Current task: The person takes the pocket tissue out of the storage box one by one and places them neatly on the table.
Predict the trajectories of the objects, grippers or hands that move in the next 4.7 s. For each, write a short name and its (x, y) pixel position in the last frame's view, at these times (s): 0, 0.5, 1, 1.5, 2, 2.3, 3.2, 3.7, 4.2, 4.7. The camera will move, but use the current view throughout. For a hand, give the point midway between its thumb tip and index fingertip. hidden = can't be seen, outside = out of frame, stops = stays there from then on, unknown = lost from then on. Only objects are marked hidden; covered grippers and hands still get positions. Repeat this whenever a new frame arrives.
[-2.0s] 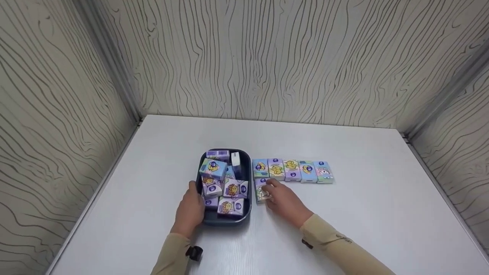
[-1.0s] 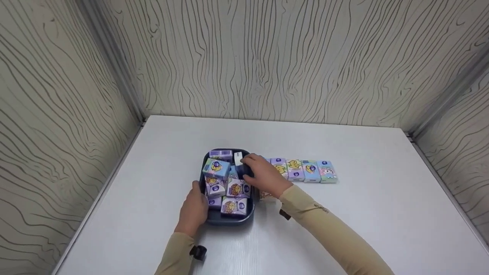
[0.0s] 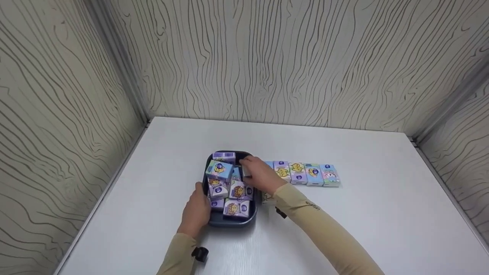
blue tissue pack with yellow cartoon: (245, 169) (254, 167) (287, 169) (299, 191) (296, 205) (291, 201) (286, 192) stops
right hand: (248, 175) (258, 170) (289, 175) (305, 197) (301, 217) (298, 213) (292, 204) (281, 192) (240, 177) (225, 180)

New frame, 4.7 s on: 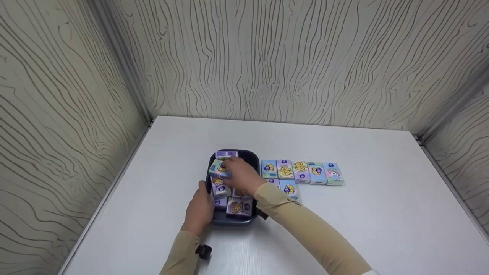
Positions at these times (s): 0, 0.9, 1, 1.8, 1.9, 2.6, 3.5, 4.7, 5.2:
blue tissue pack with yellow cartoon: (222, 169) (240, 166) (250, 165) (314, 188) (316, 195) (307, 193) stops
right hand: (228, 179) (248, 176) (258, 176) (320, 200) (322, 205) (311, 205) (307, 204) (245, 196) (243, 198)

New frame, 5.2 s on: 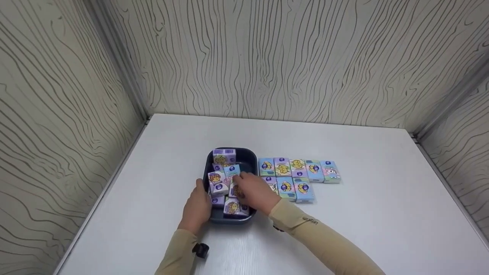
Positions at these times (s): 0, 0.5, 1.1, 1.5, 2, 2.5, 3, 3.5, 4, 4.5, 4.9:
purple and white tissue pack with cartoon girl: (238, 188) (236, 188) (235, 181) (252, 174) (306, 174) (330, 194) (330, 203) (321, 193) stops
right hand: (241, 196) (241, 195) (241, 189) (257, 178) (308, 180) (333, 201) (341, 213) (331, 206) (329, 204) (312, 188) (253, 198)

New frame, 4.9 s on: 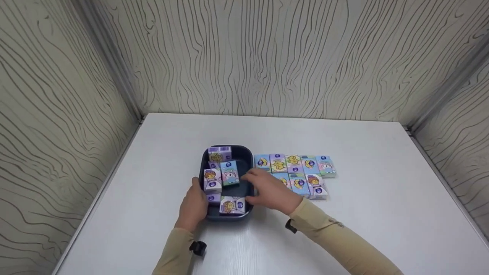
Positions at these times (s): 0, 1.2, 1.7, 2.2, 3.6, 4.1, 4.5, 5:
purple and white tissue pack with cartoon girl: (232, 205) (229, 205) (237, 191) (287, 178) (332, 185) stops
right hand: (250, 194) (234, 211) (241, 198) (290, 184) (339, 189) (331, 179) (289, 168) (242, 162)

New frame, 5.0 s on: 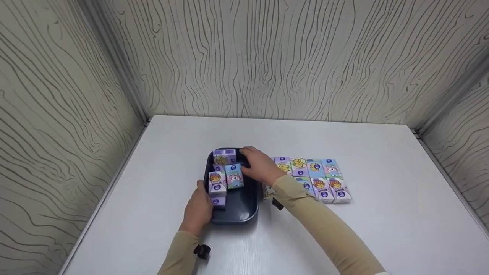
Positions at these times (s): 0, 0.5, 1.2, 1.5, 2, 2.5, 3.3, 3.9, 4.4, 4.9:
purple and white tissue pack with cartoon girl: (225, 157) (225, 158) (227, 166) (230, 166) (244, 164) (282, 182) (290, 222) (274, 217) stops
right hand: (247, 165) (235, 165) (238, 176) (242, 178) (253, 174) (289, 192) (297, 235) (283, 227) (281, 224) (275, 213)

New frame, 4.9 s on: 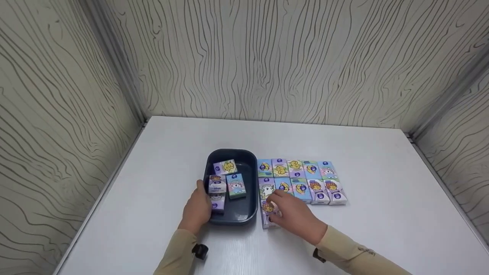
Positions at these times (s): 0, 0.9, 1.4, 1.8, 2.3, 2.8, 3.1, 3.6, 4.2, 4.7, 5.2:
purple and white tissue pack with cartoon girl: (217, 184) (218, 185) (218, 184) (226, 181) (257, 180) (294, 203) (296, 219) (290, 220) (288, 214) (288, 214) hidden
right hand: (272, 214) (223, 193) (223, 192) (234, 191) (268, 189) (304, 214) (306, 229) (299, 234) (294, 228) (293, 227) (273, 209)

